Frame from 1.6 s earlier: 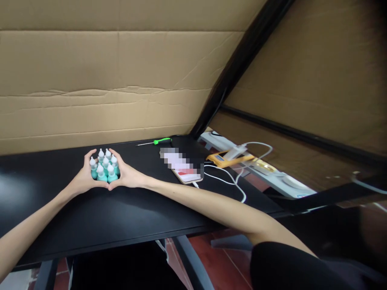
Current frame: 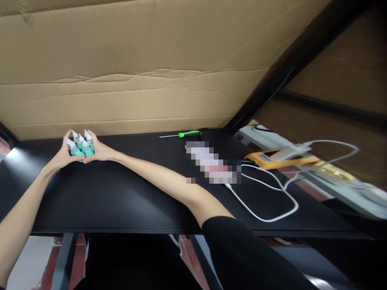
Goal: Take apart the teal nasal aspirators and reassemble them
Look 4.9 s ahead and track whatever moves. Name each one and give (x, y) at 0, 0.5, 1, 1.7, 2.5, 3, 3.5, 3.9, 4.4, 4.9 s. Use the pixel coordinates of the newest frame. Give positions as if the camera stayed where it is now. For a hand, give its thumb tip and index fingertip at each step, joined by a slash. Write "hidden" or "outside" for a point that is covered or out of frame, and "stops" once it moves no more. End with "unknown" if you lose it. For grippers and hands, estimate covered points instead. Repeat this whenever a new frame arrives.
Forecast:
teal aspirator bulb: hidden (94, 147) (103, 149) (112, 153) (117, 162) (117, 162) (118, 162) (120, 154) (118, 150) (117, 148)
white aspirator nozzle tip: hidden (85, 132) (102, 130) (110, 134) (119, 138) stops
clear plastic aspirator chamber: hidden (90, 139) (102, 138) (111, 144) (123, 156) (124, 157) (127, 148) (137, 138) (128, 134) (132, 136)
left hand: (85, 158)/(72, 131) (85, 159)/(71, 130) (94, 135)/(89, 127) (115, 144)/(115, 146) (124, 159)/(119, 163) (125, 164)/(123, 151) (124, 169)/(127, 152) (124, 159)/(125, 152) (121, 156)/(119, 143) (119, 153)/(117, 144)
right hand: (81, 164)/(84, 129) (86, 139)/(86, 140) (94, 131)/(100, 136) (116, 137)/(116, 139) (122, 158)/(128, 159) (120, 162)/(125, 158) (130, 147)/(127, 147) (135, 142)/(139, 137) (126, 139)/(125, 133) (134, 139)/(127, 137)

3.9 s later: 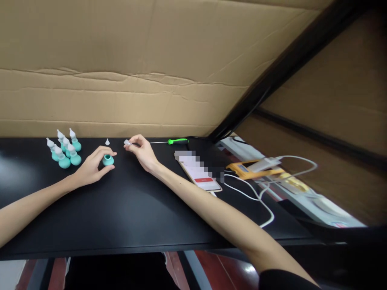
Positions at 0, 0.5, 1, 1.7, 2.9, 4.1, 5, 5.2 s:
teal aspirator bulb: (108, 160) (107, 155) (105, 153) (101, 155) (109, 181) stops
white aspirator nozzle tip: (107, 143) (107, 143) (107, 143) (108, 141) (123, 176) stops
clear plastic aspirator chamber: (128, 143) (118, 138) (122, 140) (132, 153) (133, 151) (134, 174) stops
white aspirator nozzle tip: hidden hidden hidden hidden hidden hidden (106, 130) (108, 140)
left hand: (113, 166)/(114, 158) (110, 161)/(108, 147) (107, 158)/(106, 148) (100, 160)/(106, 146) (106, 188)/(121, 178) (81, 139)/(82, 139) (104, 140)/(103, 137) (104, 147)/(102, 149)
right hand: (125, 147)/(130, 142) (116, 143)/(114, 137) (123, 143)/(117, 141) (109, 143)/(105, 139) (129, 163)/(120, 158) (128, 166)/(122, 163) (99, 133)/(102, 136) (103, 137)/(109, 141)

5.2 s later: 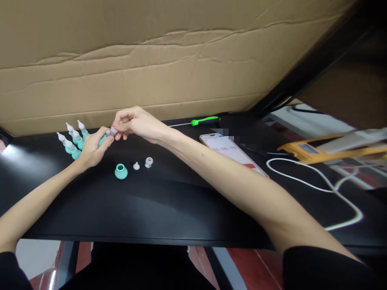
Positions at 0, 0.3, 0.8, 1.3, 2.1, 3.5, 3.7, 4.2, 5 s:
teal aspirator bulb with clear chamber: (105, 138) (102, 141) (104, 144) (106, 145) (113, 151) stops
white aspirator nozzle tip: (115, 129) (121, 139) (126, 151) (128, 161) (136, 153) (115, 151) (133, 169) (140, 181) (140, 180)
left hand: (113, 137)/(111, 139) (108, 141)/(109, 141) (109, 145)/(111, 145) (112, 145)/(113, 143) (117, 152)/(115, 149) (120, 153)/(115, 152) (136, 169)/(130, 168) (140, 183)/(137, 185) (141, 182)/(144, 178)
right hand: (110, 127)/(117, 130) (116, 140)/(120, 142) (128, 153)/(124, 152) (128, 162)/(128, 162) (137, 151)/(134, 153) (120, 157)/(112, 150) (138, 175)/(127, 172) (144, 183)/(138, 185) (149, 179)/(144, 187)

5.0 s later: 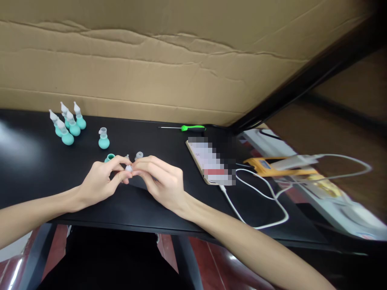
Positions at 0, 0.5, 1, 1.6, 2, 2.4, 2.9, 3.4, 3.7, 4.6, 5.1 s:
white aspirator nozzle tip: (127, 157) (127, 157) (127, 157) (127, 157) (127, 157) (127, 157) (127, 153) (141, 159) (141, 163) (144, 174) (141, 164)
white aspirator nozzle tip: (128, 169) (127, 173) (127, 177) stops
left hand: (129, 171)/(132, 168) (130, 175)/(128, 177) (128, 178)/(126, 178) (124, 179)/(126, 181) (125, 174)/(128, 176) (119, 147)/(123, 150) (124, 151)/(125, 156) (142, 166)/(135, 163) (139, 171)/(134, 168) (140, 180)/(138, 180) (143, 172)/(134, 173)
right hand: (137, 168)/(131, 175) (130, 175)/(132, 172) (137, 172)/(132, 175) (136, 172)/(131, 178) (137, 174)/(133, 182) (138, 171)/(127, 173) (152, 148)/(142, 151) (145, 161)/(138, 159) (145, 170)/(141, 161) (141, 178)/(149, 185) (139, 170)/(149, 175)

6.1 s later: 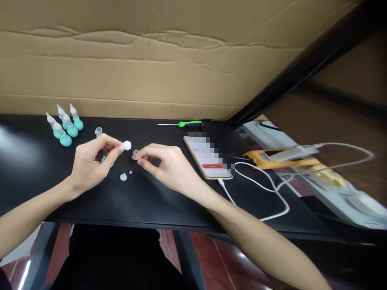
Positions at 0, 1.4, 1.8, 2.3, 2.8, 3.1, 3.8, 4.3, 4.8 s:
white aspirator nozzle tip: (126, 146) (120, 156) hidden hidden hidden hidden hidden hidden hidden
clear plastic aspirator chamber: (135, 154) (135, 147) (134, 156) (135, 159) (137, 164) (137, 161) (135, 159) (136, 162) (138, 167)
left hand: (123, 150)/(123, 152) (136, 152)/(136, 141) (139, 163)/(132, 156) (141, 168)/(135, 159) (140, 170)/(137, 163) (141, 169)/(137, 161) (139, 167)/(135, 157) (141, 168)/(136, 160) (139, 174)/(136, 164)
right hand: (142, 161)/(137, 163) (135, 152)/(137, 148) (138, 158)/(132, 154) (140, 161)/(134, 160) (139, 167)/(141, 167) (139, 164)/(142, 162) (142, 162)/(131, 156) (140, 163)/(136, 163) (140, 169)/(143, 172)

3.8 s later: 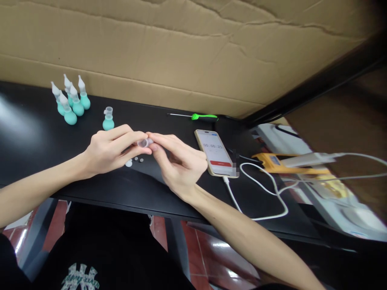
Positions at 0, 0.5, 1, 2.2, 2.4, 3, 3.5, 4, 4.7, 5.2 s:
clear plastic aspirator chamber: (146, 143) (146, 145) (148, 151) (148, 148) (148, 144) (147, 147) (152, 152) (147, 141) (146, 143) (148, 144)
left hand: (149, 151)/(145, 141) (150, 153)/(145, 144) (147, 158)/(146, 148) (148, 151)/(142, 148) (144, 149)/(141, 146) (143, 148)/(140, 148) (147, 153)/(142, 154) (146, 150)/(140, 147) (144, 147)/(135, 151) (142, 146)/(134, 152)
right hand: (152, 146)/(143, 139) (150, 148)/(146, 147) (147, 154)/(152, 157) (153, 148)/(150, 153) (155, 144)/(152, 146) (153, 144)/(150, 150) (159, 148)/(155, 156) (151, 146)/(141, 139) (149, 150)/(140, 147) (149, 148)/(146, 152)

